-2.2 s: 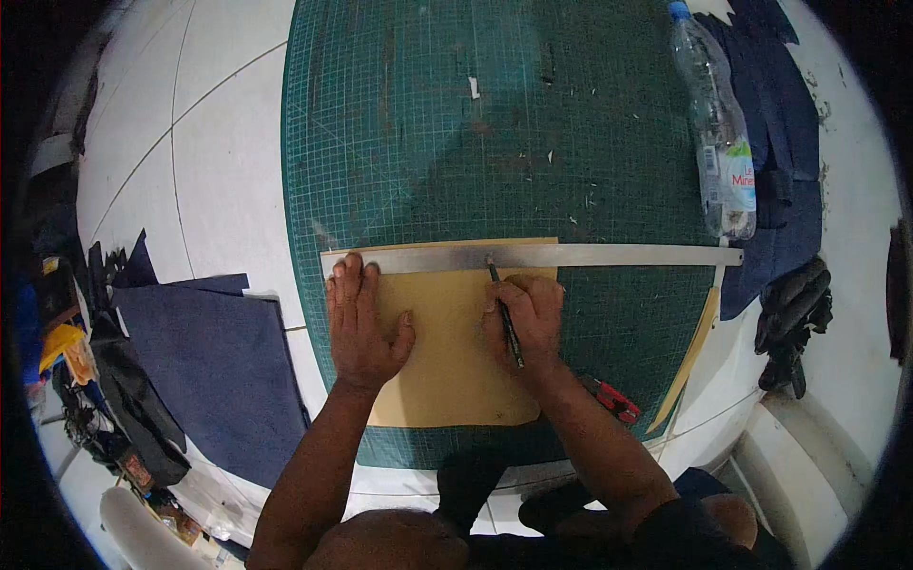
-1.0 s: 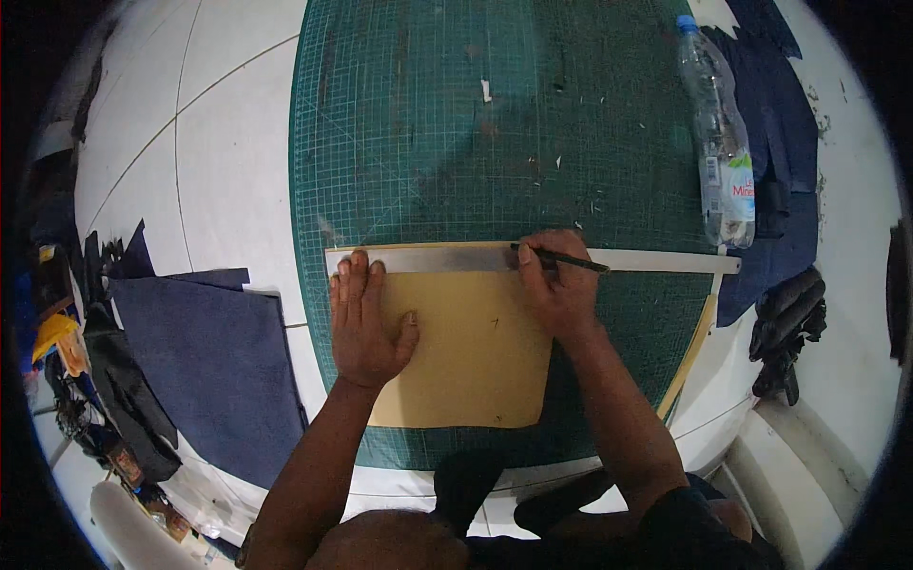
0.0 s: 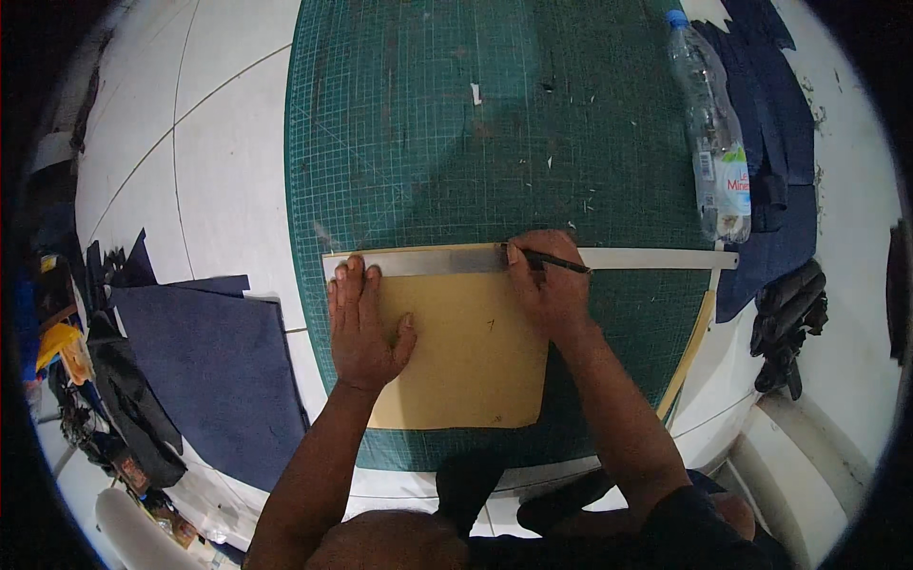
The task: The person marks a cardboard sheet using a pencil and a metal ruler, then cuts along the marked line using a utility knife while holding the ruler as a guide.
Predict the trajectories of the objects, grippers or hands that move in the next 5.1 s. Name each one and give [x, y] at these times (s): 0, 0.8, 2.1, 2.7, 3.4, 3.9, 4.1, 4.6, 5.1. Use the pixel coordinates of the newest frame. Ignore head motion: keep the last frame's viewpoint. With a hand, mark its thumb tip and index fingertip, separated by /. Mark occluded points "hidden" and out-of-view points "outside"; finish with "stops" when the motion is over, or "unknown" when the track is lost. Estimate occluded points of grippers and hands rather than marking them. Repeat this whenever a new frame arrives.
tan cardboard sheet: [442, 342] [442, 342] [442, 342] [442, 342] [439, 324] [441, 275] stops
long metal ruler: [538, 258] [540, 257] [541, 255] [552, 252] [588, 254] [586, 294] [571, 312] [548, 335] [546, 338]
dark pencil: [546, 258] [545, 260] [544, 256] [629, 236] [643, 255] [640, 297] [628, 305] [607, 323] [607, 326]
left hand: [402, 312]/[370, 264] [402, 312]/[370, 265] [399, 311]/[369, 262] [398, 300]/[368, 253] [425, 384]/[395, 340] [422, 380]/[399, 348] [436, 390]/[416, 362] [440, 385]/[401, 346] [441, 383]/[398, 346]
right hand: [511, 249]/[513, 243] [511, 251]/[512, 244] [510, 250]/[511, 239] [620, 237]/[617, 225] [633, 263]/[644, 247] [624, 305]/[639, 286] [607, 318]/[625, 290] [594, 332]/[610, 311] [593, 334]/[605, 317]

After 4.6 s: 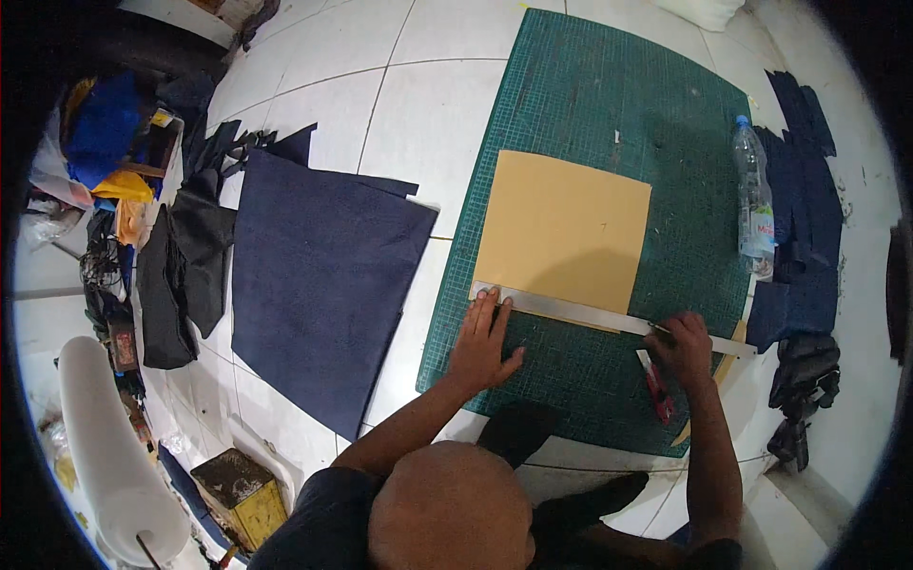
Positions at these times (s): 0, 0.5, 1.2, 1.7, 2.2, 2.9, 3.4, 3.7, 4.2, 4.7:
dark pencil: [662, 329] [663, 331] [654, 333] [671, 319] [620, 326] [616, 330] [612, 329] [611, 329] [609, 328] [693, 351]
right hand: [651, 336]/[666, 320] [651, 335]/[662, 323] [646, 339]/[659, 325] [662, 314]/[665, 312] [601, 317]/[603, 308] [597, 321]/[601, 313] [596, 320]/[601, 313] [595, 321]/[599, 312] [596, 316]/[598, 309] [676, 342]/[693, 329]

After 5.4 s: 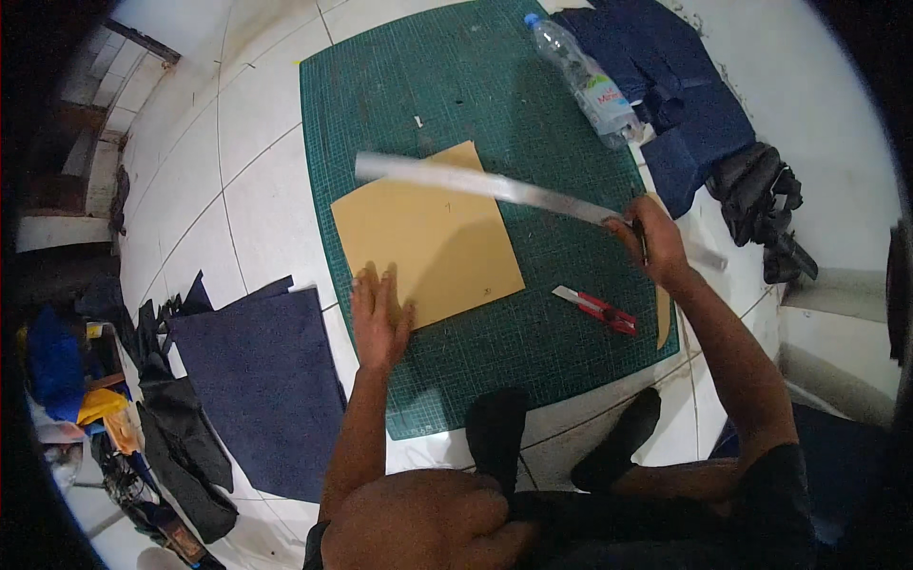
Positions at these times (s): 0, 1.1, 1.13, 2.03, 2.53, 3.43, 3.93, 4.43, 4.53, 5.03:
long metal ruler: [556, 202] [477, 269] [477, 272] [474, 277] [472, 278] [473, 265] stops
dark pencil: [641, 239] [613, 329] [609, 338] [574, 342] stops
left hand: [403, 301]/[382, 271] [451, 248]/[422, 187] [451, 249]/[422, 187] [449, 250]/[421, 187] [450, 248]/[420, 186] [447, 244]/[421, 176] [446, 243]/[421, 177] [451, 254]/[421, 177] stops
right hand: [608, 229]/[624, 215] [596, 358]/[599, 341] [594, 364]/[596, 346] [529, 384]/[533, 361] [513, 330]/[509, 306] [529, 374]/[535, 354] stops

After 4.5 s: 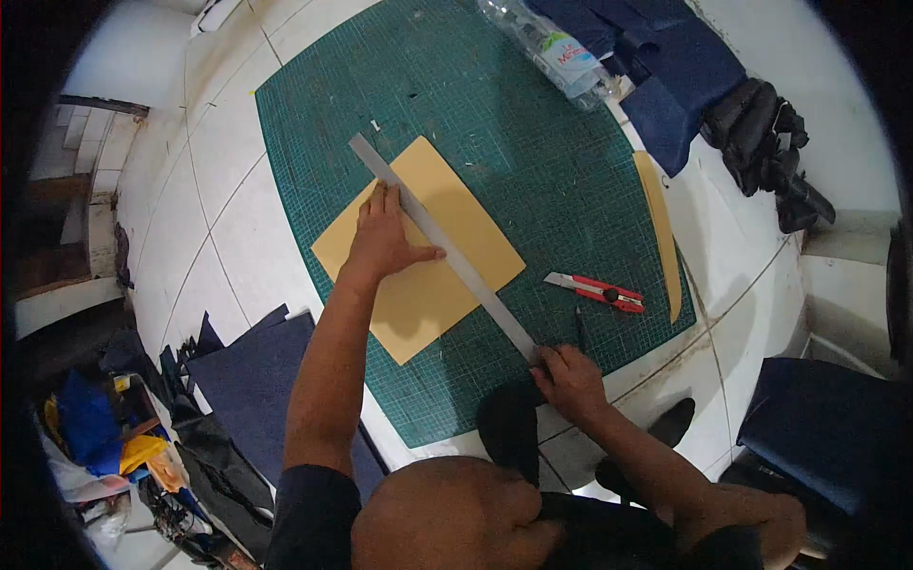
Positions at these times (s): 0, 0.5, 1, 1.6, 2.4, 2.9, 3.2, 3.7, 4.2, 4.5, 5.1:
red utility knife: [596, 292] [596, 292] [596, 292] [586, 288] [431, 199] [412, 187] [415, 193] [513, 312] [505, 233] [603, 232] [495, 331]
wide tan cardboard strip: hidden hidden hidden hidden hidden hidden hidden hidden [453, 210] [555, 180] [650, 200]
right hand: [538, 371]/[542, 349] [538, 369]/[542, 349] [539, 370]/[542, 349] [593, 309]/[597, 281] [439, 223]/[452, 210] [420, 212]/[432, 199] [423, 220]/[436, 210] [533, 336]/[539, 325] [512, 267]/[528, 251] [599, 254]/[610, 248] [517, 354]/[521, 334]

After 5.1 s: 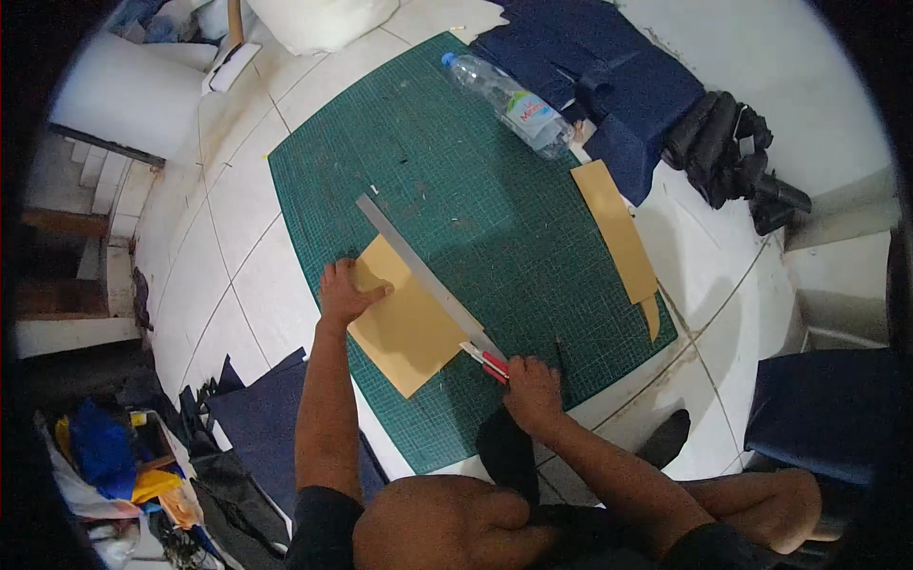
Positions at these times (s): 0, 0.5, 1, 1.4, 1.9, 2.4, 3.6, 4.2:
tan cardboard sheet: [409, 316] [405, 317] [409, 320] [374, 273] [424, 261] [447, 287] [421, 315] [420, 316]
long metal ruler: [454, 308] [468, 294] [543, 251] [535, 242] [548, 250] stops
dark pencil: [562, 366] [562, 366] [562, 366] [562, 366] [562, 366] [562, 366] [548, 343] [537, 355]
red utility knife: [492, 365] [531, 318] [619, 269] [621, 274] [620, 280] stops
left hand: [387, 287]/[349, 256] [379, 295]/[344, 263] [344, 321]/[346, 315] [337, 314]/[335, 295] [371, 302]/[372, 281] [394, 329]/[397, 316] [377, 330]/[353, 314] [463, 358]/[432, 332]
right hand: [514, 385]/[516, 366] [536, 347]/[547, 329] [612, 285]/[629, 272] [613, 290]/[638, 268] [561, 271]/[574, 254] [543, 290]/[556, 283] [531, 342]/[530, 333] [517, 348]/[516, 338]

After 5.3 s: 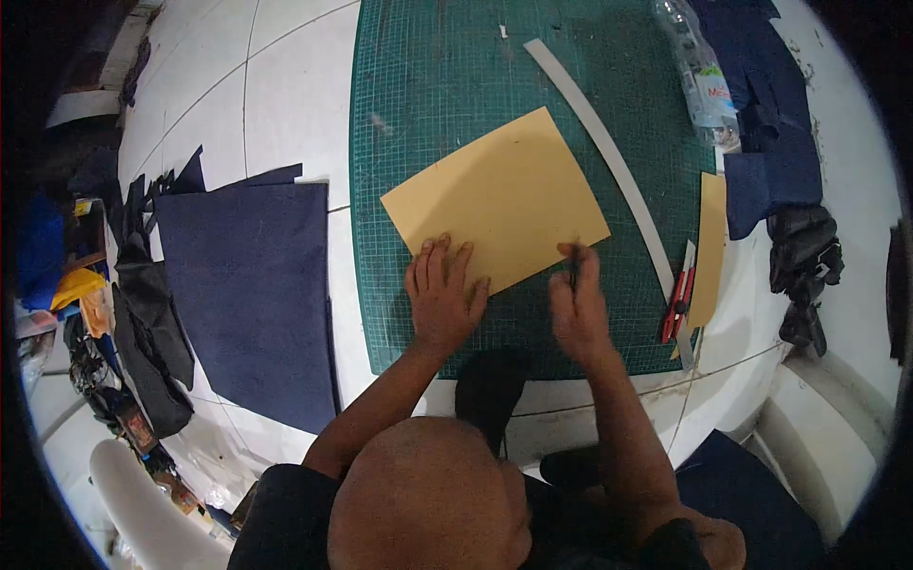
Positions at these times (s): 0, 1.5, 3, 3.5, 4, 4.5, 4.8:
dark pencil: [575, 271] [538, 317] [552, 317] [546, 315] [547, 316] [559, 311] [616, 301]
right hand: [556, 269]/[561, 248] [513, 302]/[519, 288] [528, 295]/[535, 285] [522, 296]/[529, 287] [525, 292]/[531, 288] [537, 292]/[544, 287] [592, 272]/[599, 267]

